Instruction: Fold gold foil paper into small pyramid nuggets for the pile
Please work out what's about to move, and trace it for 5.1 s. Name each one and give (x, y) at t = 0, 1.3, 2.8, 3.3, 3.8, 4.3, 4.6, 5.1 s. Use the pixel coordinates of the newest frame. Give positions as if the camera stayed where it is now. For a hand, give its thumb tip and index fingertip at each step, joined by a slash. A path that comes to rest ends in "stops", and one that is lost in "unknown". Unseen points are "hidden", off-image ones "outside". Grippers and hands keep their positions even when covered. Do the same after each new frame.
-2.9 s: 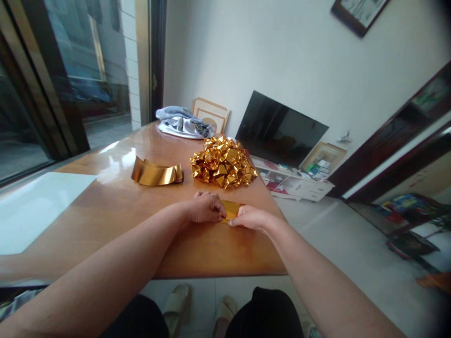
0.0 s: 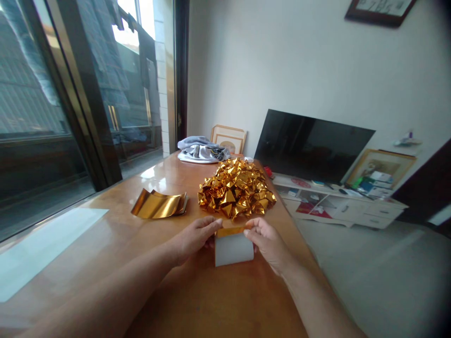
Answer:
small gold foil paper sheet: (233, 247) (232, 259) (232, 248) stops
left hand: (224, 223)/(221, 234) (222, 251)/(219, 260) (231, 261)/(219, 255) (227, 247)/(216, 255) (224, 244)/(216, 251) (222, 242)/(217, 248) (221, 242)/(217, 248) (218, 243)/(217, 247)
right hand: (246, 230)/(247, 228) (244, 239)/(244, 236) (241, 255)/(239, 262) (241, 254)/(241, 262) (244, 246)/(244, 247) (234, 275)/(232, 254) (235, 275)/(235, 251) (235, 275)/(237, 248)

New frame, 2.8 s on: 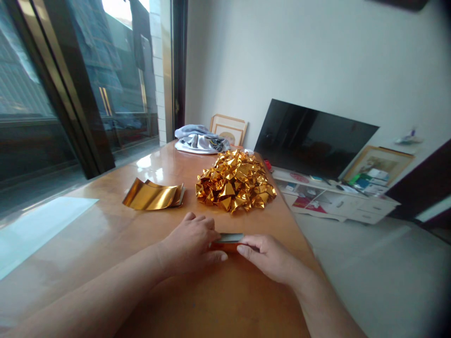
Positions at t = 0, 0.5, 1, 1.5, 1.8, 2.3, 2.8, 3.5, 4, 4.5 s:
left hand: (229, 257)/(217, 249) (225, 242)/(213, 249) (222, 238)/(213, 245) (220, 236)/(214, 242) (219, 236)/(215, 242) (216, 237)/(215, 241) (217, 233)/(215, 237) (210, 242)/(207, 252) (209, 231)/(218, 235) unknown
right hand: (239, 251)/(237, 257) (239, 249)/(239, 257) (243, 241)/(242, 242) (231, 270)/(230, 248) (232, 270)/(233, 245) (232, 270)/(235, 242) stops

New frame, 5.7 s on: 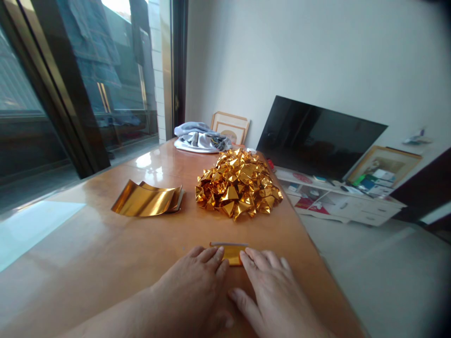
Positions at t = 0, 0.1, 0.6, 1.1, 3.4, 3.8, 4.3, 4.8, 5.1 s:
left hand: (235, 319)/(234, 268) (234, 318)/(234, 269) (236, 321)/(238, 267) (238, 316)/(240, 268) (239, 329)/(243, 271) (219, 323)/(223, 275) (201, 300)/(199, 282) (215, 248)/(219, 242) (212, 249)/(218, 238)
right hand: (239, 288)/(240, 256) (239, 288)/(241, 255) (236, 293)/(241, 255) (233, 291)/(241, 253) (237, 291)/(238, 238) (241, 279)/(239, 241) (245, 279)/(236, 246) (238, 279)/(227, 258) (242, 277)/(229, 267)

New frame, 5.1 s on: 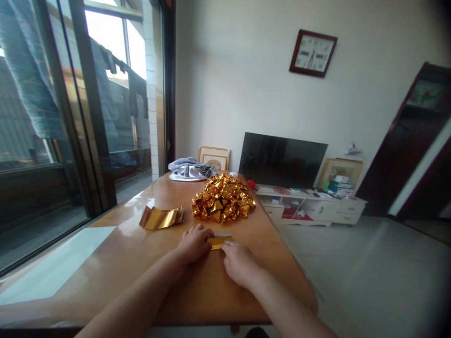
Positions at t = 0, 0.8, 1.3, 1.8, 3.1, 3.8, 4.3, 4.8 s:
small gold foil paper sheet: (219, 241) (220, 243) (221, 240) (225, 257) (223, 268) (219, 271) stops
left hand: (209, 245)/(213, 238) (207, 246)/(209, 242) (209, 245)/(208, 243) (213, 266)/(212, 261) (221, 267)/(218, 264) (204, 282)/(210, 279) (209, 284)/(210, 284) (205, 287)/(210, 285)
right hand: (230, 256)/(222, 253) (233, 246)/(231, 244) (232, 246)/(231, 245) (236, 251)/(236, 235) (220, 291)/(217, 285) (221, 286)/(218, 290) (225, 283)/(222, 285) (225, 272)/(228, 280)

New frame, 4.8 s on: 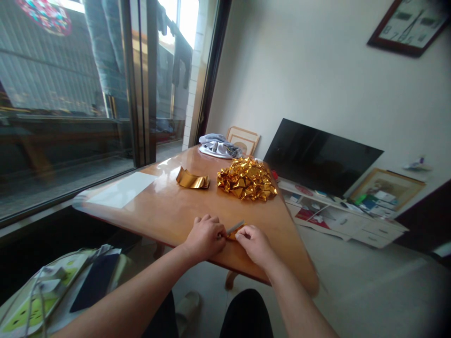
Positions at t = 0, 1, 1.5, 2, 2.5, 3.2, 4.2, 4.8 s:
left hand: (221, 239)/(225, 240) (227, 233)/(221, 237) (230, 232)/(222, 235) (227, 233)/(227, 228) (230, 235)/(233, 235) (229, 235)/(234, 236) (226, 234)/(234, 235) (225, 235)/(233, 235)
right hand: (239, 235)/(240, 242) (235, 235)/(238, 240) (236, 235)/(238, 239) (236, 234)/(239, 238) (239, 235)/(243, 238) (248, 238)/(247, 238) (242, 238)/(242, 240) (234, 238)/(241, 237)

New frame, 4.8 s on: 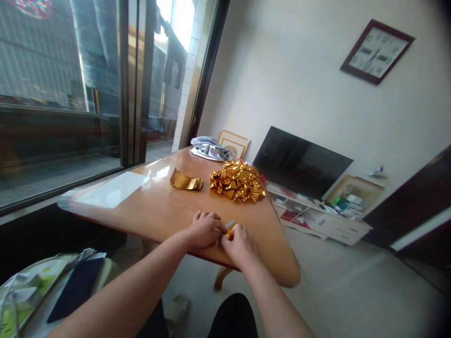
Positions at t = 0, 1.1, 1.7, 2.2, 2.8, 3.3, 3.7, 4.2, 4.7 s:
small gold foil paper sheet: (229, 229) (231, 230) (235, 229) (234, 237) (238, 242) stops
left hand: (218, 234)/(226, 234) (220, 231)/(219, 227) (221, 226)/(222, 227) (225, 227)/(228, 226) (228, 249)/(235, 244) (237, 252)/(237, 253) (237, 249)/(235, 254) (235, 242)/(231, 248) (232, 241)/(229, 244)
right hand: (226, 236)/(233, 236) (247, 233)/(245, 231) (249, 231)/(252, 224) (243, 240)/(243, 226) (244, 240)/(245, 227) (245, 241)/(244, 233) (250, 252)/(244, 248) (244, 245)/(245, 249) (242, 243)/(246, 251)

